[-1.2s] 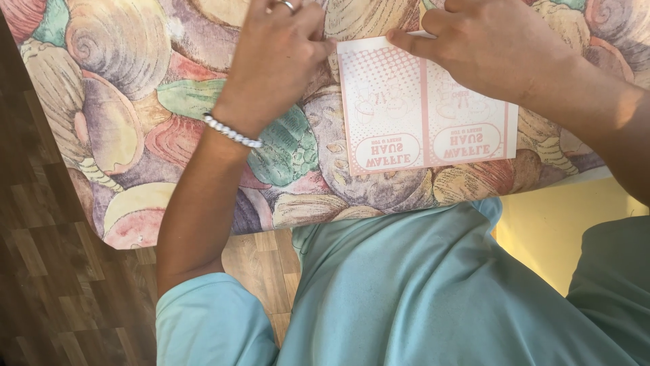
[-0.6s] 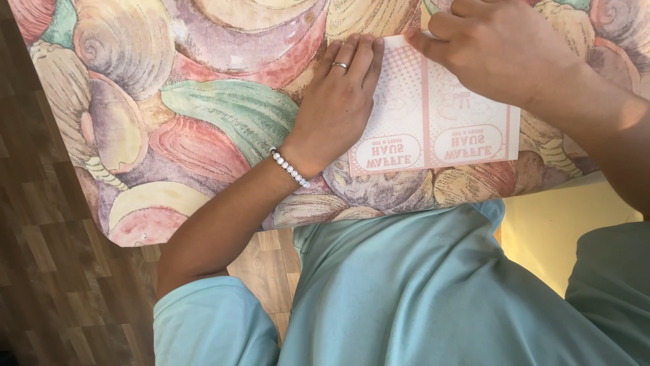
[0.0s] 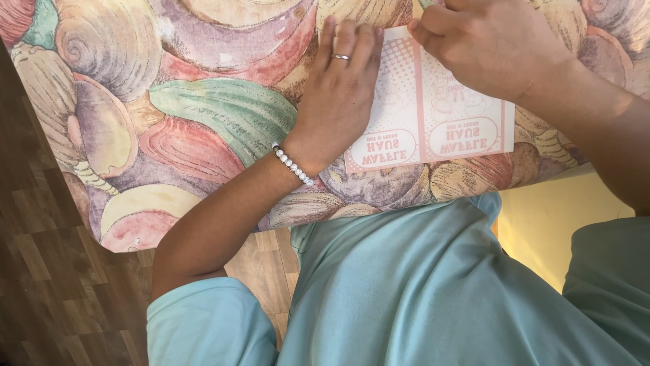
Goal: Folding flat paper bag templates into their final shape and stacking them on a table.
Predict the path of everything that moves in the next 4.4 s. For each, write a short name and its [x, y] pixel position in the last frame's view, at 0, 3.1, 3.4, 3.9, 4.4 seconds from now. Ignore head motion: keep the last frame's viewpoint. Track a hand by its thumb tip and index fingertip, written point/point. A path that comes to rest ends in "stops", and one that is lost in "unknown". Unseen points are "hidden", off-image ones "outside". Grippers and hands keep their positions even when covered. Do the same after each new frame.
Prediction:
orange and white Waffle Haus paper bag: [420, 96] [417, 89] [420, 87] [423, 88] outside
left hand: [362, 69]/[378, 29] [386, 62]/[414, 15] [379, 46]/[398, 24] [434, 65]/outside outside/[361, 29]
right hand: [428, 24]/[445, 40] [551, 9]/outside [494, 11]/[460, 23] outside [541, 34]/outside

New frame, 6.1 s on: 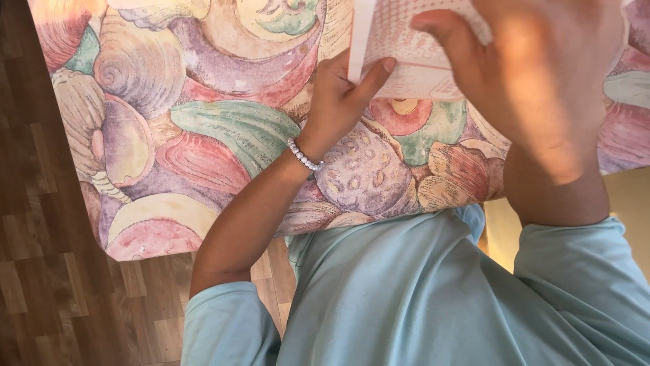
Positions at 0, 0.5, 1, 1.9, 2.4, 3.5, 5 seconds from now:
orange and white Waffle Haus paper bag: [432, 59] [427, 71] [403, 123] [390, 121] stops
left hand: [390, 63]/[383, 80] [399, 74]/[391, 93] [336, 90]/[300, 50] [332, 94]/[323, 62] [332, 95]/[322, 60] [330, 94]/[320, 59] [331, 84]/[344, 53]

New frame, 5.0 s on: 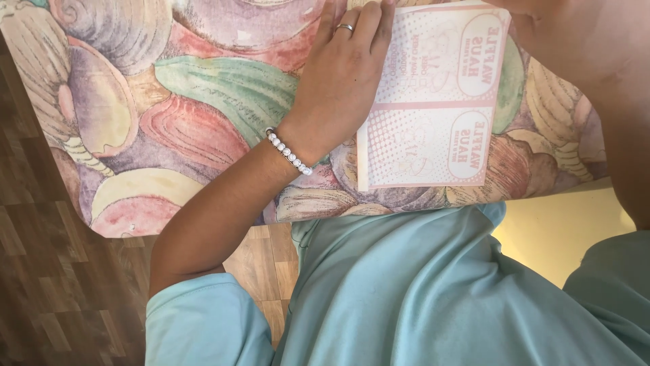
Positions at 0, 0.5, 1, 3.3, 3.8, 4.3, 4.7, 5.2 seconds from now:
left hand: [366, 43]/outside [362, 53]/[386, 6] [367, 57]/[381, 10] [390, 48]/[418, 4] [387, 45]/[419, 5] [406, 41]/outside [368, 31]/[388, 12] [397, 45]/[397, 5]

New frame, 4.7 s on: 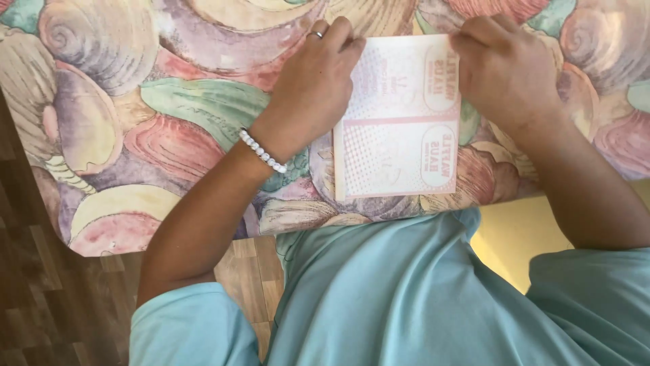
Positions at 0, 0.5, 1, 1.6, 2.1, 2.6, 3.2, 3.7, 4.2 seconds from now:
orange and white Waffle Haus paper bag: [397, 117] [397, 114] [403, 110] [459, 43] [477, 20] [452, 75] [470, 56] [441, 29] [442, 38]
left hand: [339, 57]/[357, 41] [366, 69]/[364, 35] [380, 88]/[366, 34] [402, 17]/outside [404, 24]/[410, 10] [381, 21]/[392, 9] outside outside outside
right hand: [476, 44]/[463, 50] [441, 38]/[429, 48] [482, 37]/[480, 43] [499, 24]/[509, 12] [525, 10]/[544, 5] [508, 47]/[514, 37] [564, 90]/outside [465, 3]/outside outside

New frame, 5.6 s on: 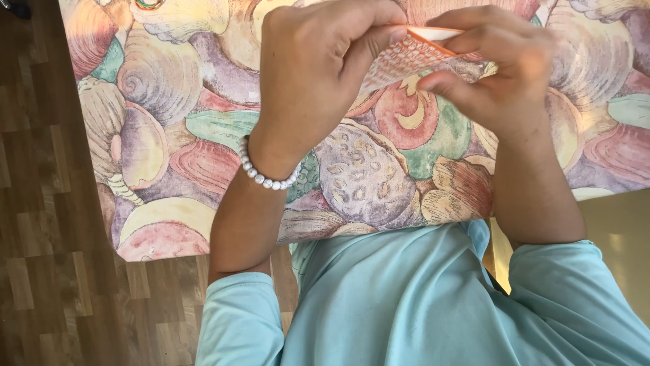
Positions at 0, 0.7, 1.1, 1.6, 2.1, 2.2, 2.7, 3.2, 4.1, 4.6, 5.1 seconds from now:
orange and white Waffle Haus paper bag: [408, 59] [403, 70] [400, 73] [407, 68] [383, 70] [390, 65] [387, 59] [383, 54] [437, 73] [438, 44] [448, 99]
left hand: [406, 20]/[404, 29] [391, 25]/[389, 28] [387, 22]/[381, 16] [401, 30]/[390, 19] [379, 16]/[367, 34] [377, 12]/[364, 29] unknown
right hand: [415, 91]/[439, 54] [442, 42]/[460, 30] [457, 52]/[469, 27] [495, 28]/[496, 45] [438, 62]/[467, 52] [453, 40]/[482, 23] [491, 24]/[501, 32] [475, 37]/[481, 16] [430, 22]/[449, 8] [389, 61]/[391, 63] [404, 140]/[417, 141]

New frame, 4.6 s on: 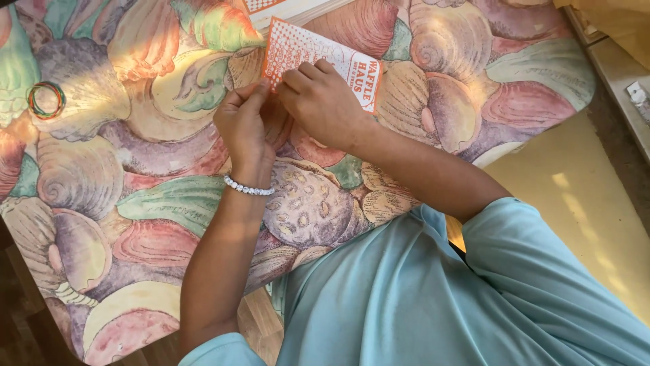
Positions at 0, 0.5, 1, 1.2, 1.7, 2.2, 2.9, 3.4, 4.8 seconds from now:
orange and white Waffle Haus paper bag: [323, 69] [347, 113] stops
left hand: [268, 83]/[265, 85] [301, 141]/[298, 123] [321, 154]/[316, 117] [322, 156]/[317, 117] [328, 160]/[318, 115] [327, 161]/[336, 121] [331, 162]/[329, 129] [334, 149]/[335, 111] [334, 150]/[334, 112]
right hand: [286, 96]/[289, 97] [325, 159]/[337, 157] [331, 158]/[337, 155] [342, 152]/[333, 157] [384, 122]/[374, 130] [375, 135]/[370, 137] [387, 121]/[376, 125] [389, 118]/[376, 125] [373, 74]/[360, 73]

